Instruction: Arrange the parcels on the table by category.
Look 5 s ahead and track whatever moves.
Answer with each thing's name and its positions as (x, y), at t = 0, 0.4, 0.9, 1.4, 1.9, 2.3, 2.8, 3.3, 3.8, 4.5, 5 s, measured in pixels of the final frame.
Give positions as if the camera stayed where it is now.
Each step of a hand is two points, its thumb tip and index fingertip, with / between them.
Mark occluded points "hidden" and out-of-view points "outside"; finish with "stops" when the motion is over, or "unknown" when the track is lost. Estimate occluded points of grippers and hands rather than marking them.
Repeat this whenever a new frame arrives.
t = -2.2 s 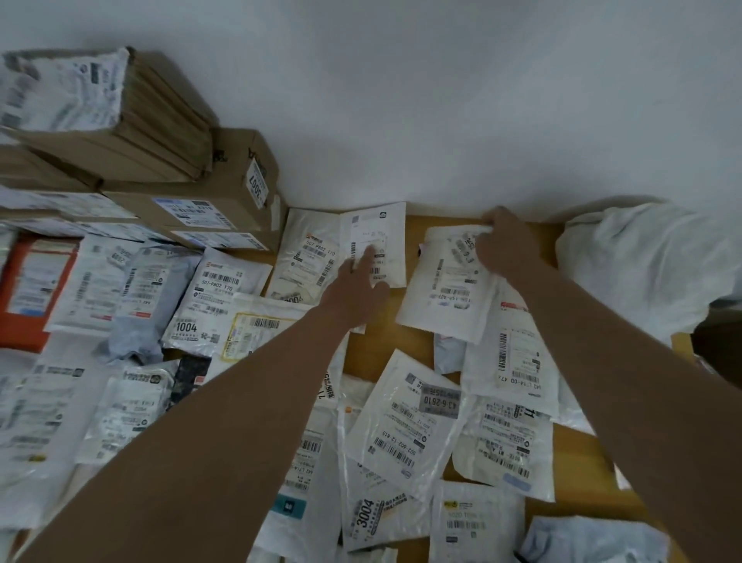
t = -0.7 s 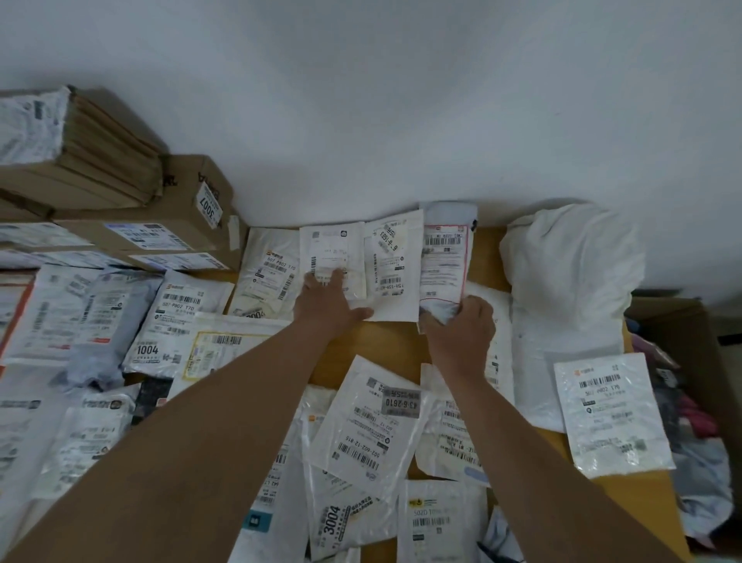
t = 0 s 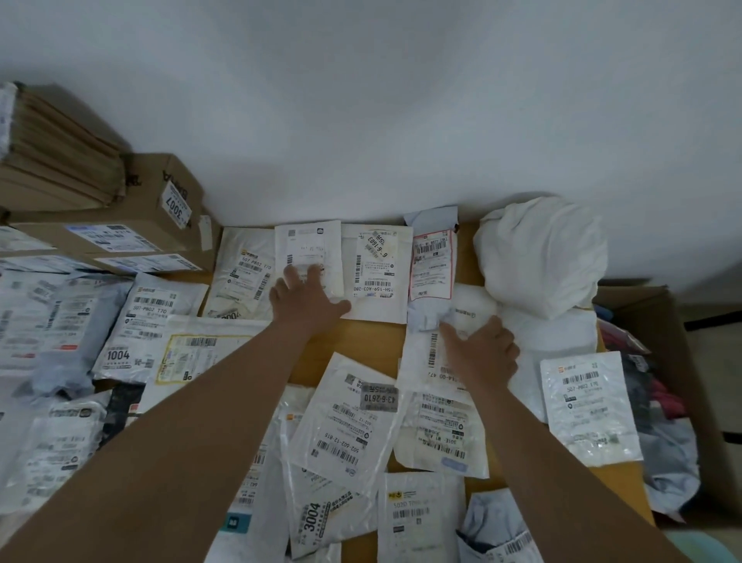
narrow gray pouch with red-bordered label: (431, 267) (431, 267) (431, 267) (417, 270) (422, 269) (433, 264) (446, 278) (421, 275) (411, 276) stops
white padded mailer with red logo: (443, 345) (451, 357) (508, 366) (487, 363) (497, 392) (505, 395) (510, 394) (511, 399) (484, 391) (467, 369) (464, 354)
left hand: (348, 303)/(315, 266) (354, 308)/(315, 265) (362, 301)/(322, 262) (417, 324)/(420, 296) (443, 334)/(443, 293) (434, 301)/(427, 295) (429, 315)/(431, 326) (420, 326)/(419, 332) (400, 333)/(401, 334) (321, 427)/(298, 403) (303, 412)/(299, 396)
right hand: (445, 320)/(499, 318) (473, 343)/(504, 304) (546, 339)/(548, 307) (536, 363)/(539, 331) (539, 387)/(541, 359) (551, 400)/(550, 371) (551, 395)/(552, 366) (558, 401)/(560, 375) (534, 390)/(526, 359) (425, 408)/(433, 376) (369, 390)/(365, 363)

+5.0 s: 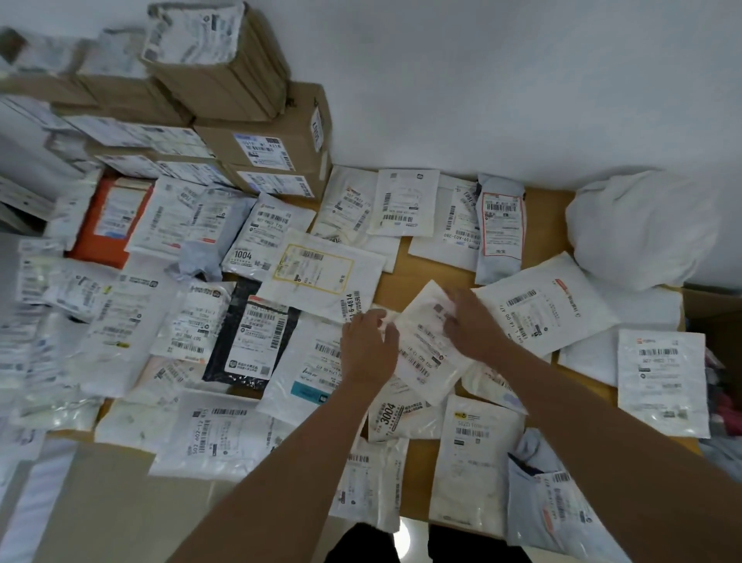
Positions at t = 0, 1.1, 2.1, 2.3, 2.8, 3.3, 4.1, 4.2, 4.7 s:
white mailer with dark gray sticker: (431, 341) (408, 272) stops
cream mailer with yellow logo: (475, 464) (475, 464) (486, 461) (493, 468) (475, 480) (456, 497) (451, 510) (455, 518) (499, 505)
crumpled gray poly bag: (561, 501) (561, 501) (561, 501) (561, 501) (610, 506) (609, 506) (570, 510) (572, 517) (583, 518)
left hand: (390, 322)/(385, 312) (455, 371)/(461, 357) (485, 500)/(469, 447) (472, 500)/(483, 454) (451, 461)/(464, 443) (452, 474)/(456, 457) (468, 530)/(475, 488) (480, 528)/(481, 489) (543, 427)/(539, 398)
right hand: (446, 318)/(443, 297) (494, 404)/(511, 391) (539, 474)/(568, 446) (534, 481)/(563, 455) (547, 486)/(575, 455) (549, 491)/(578, 457) (519, 503)/(544, 460) (543, 493)/(573, 461) (683, 423)/(699, 410)

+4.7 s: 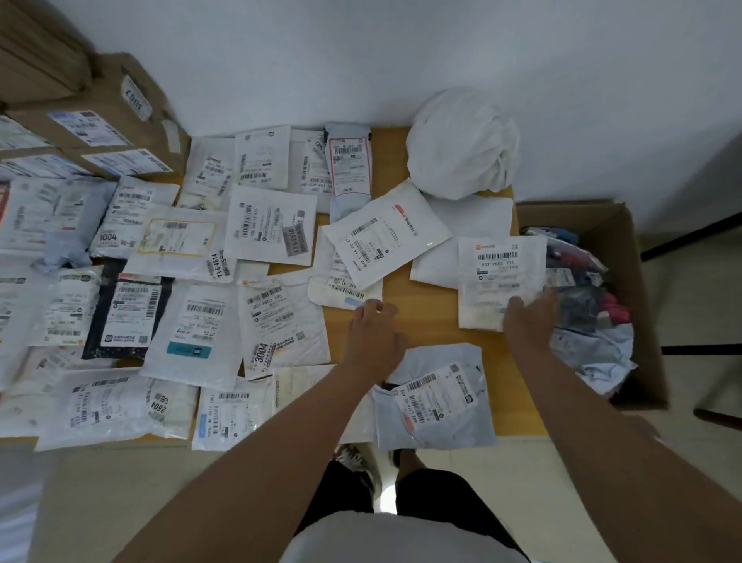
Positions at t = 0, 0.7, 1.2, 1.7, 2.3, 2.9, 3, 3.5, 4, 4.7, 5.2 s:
white padded mailer with red logo: (386, 233) (386, 233) (393, 229) (365, 214) (369, 249) (383, 242) (385, 243) (427, 250) (450, 274) (450, 264) (438, 272)
cream mailer marked 3011: (344, 276) (344, 276) (344, 276) (344, 276) (344, 276) (344, 276) (344, 276) (344, 276) (352, 265) (364, 264) (359, 243)
glossy bubble mailer with orange logo: (502, 282) (443, 332) (444, 331) (444, 331) (444, 331) (443, 302) (447, 304) (440, 329) stops
large white poly mailer: (460, 236) (460, 236) (470, 233) (478, 248) (454, 251) (471, 227) stops
left hand: (396, 329)/(396, 307) (374, 305)/(365, 290) (400, 265)/(385, 209) (357, 232)/(352, 211) (362, 281)/(361, 246) (371, 265)/(372, 242) (373, 264)/(374, 242) (389, 269)/(404, 241) (369, 296)/(356, 248) (367, 277)/(365, 262) (352, 262)/(358, 249)
right hand: (515, 303)/(531, 291) (469, 322)/(496, 311) (444, 272)/(460, 226) (522, 235)/(532, 216) (433, 283)/(453, 228) (423, 290)/(448, 273) (414, 322)/(438, 298) (492, 215)/(420, 233) (478, 283)/(473, 274) (480, 273)/(474, 264) (468, 280)/(460, 270)

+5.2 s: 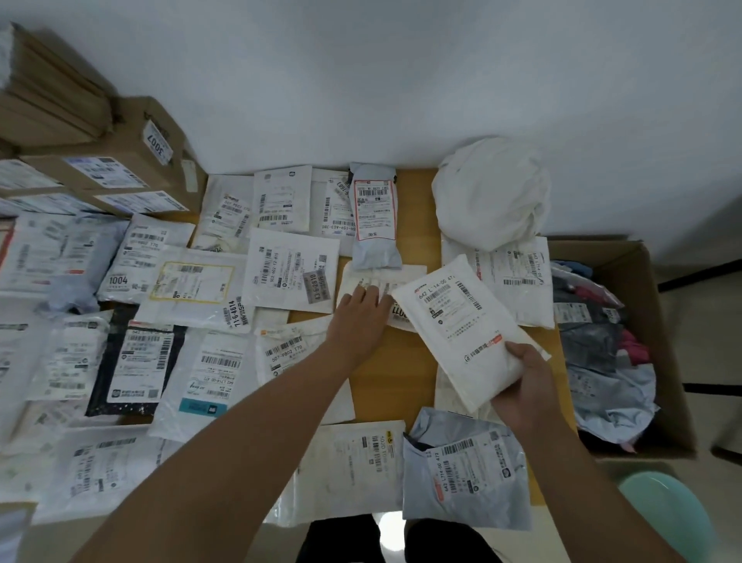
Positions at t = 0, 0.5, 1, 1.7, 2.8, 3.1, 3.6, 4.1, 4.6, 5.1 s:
white padded mailer with red logo: (466, 331) (407, 365) (380, 373) stops
glossy bubble mailer with orange logo: (461, 396) (461, 396) (461, 396) (475, 370) (472, 376) stops
left hand: (373, 315)/(379, 301) (348, 347)/(354, 353) (336, 363)/(322, 368) (406, 395)/(379, 344) (385, 337)/(373, 296) (349, 357)/(326, 313) (210, 381)/(184, 325) (76, 446)/(54, 378) (214, 366)/(208, 308) (343, 241)/(341, 208)
right hand: (500, 344)/(489, 329) (446, 343)/(449, 333) (407, 350)/(427, 339) (453, 365)/(471, 340) (457, 343)/(480, 319) (417, 359)/(440, 321) (322, 361)/(354, 308) (202, 437)/(225, 357) (303, 364)/(329, 315) (356, 246)/(357, 218)

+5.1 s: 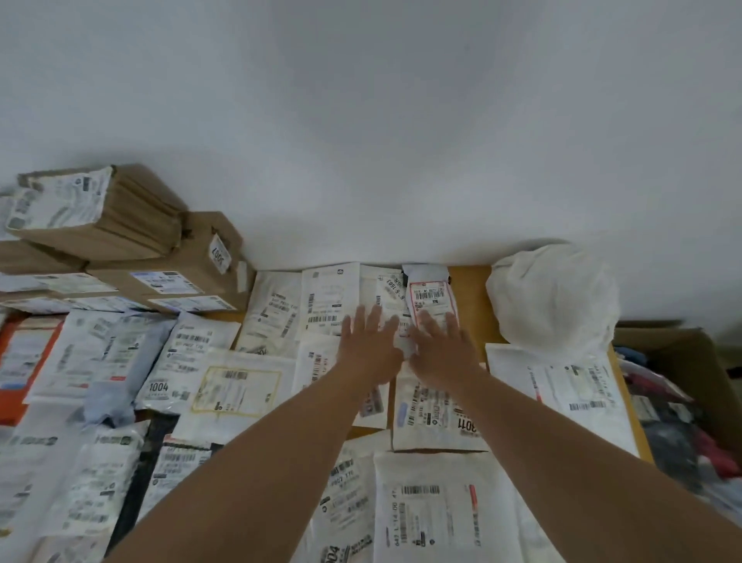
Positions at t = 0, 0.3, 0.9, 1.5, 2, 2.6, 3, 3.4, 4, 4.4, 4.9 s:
white envelope with slanted sticker: (383, 298) (401, 304) (416, 300) stops
narrow gray pouch with red-bordered label: (430, 305) (468, 308) (472, 312) stops
left hand: (399, 346)/(395, 310) (422, 340)/(419, 308) (366, 323)/(349, 296) (158, 455)/(149, 402) outside outside outside outside outside outside outside
right hand: (412, 350)/(410, 319) (424, 338)/(428, 303) (389, 333)/(396, 299) (244, 460)/(277, 404) outside/(151, 499) outside outside outside outside outside outside

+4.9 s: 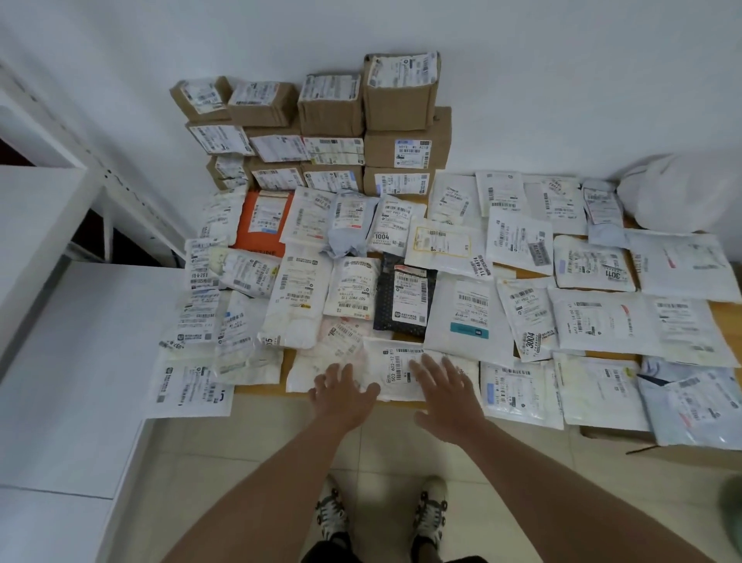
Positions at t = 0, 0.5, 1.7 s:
left hand: (374, 384)/(348, 363) (357, 368)/(344, 357) (355, 383)/(352, 378)
right hand: (415, 408)/(414, 357) (410, 390)/(409, 354) (411, 387)/(413, 354)

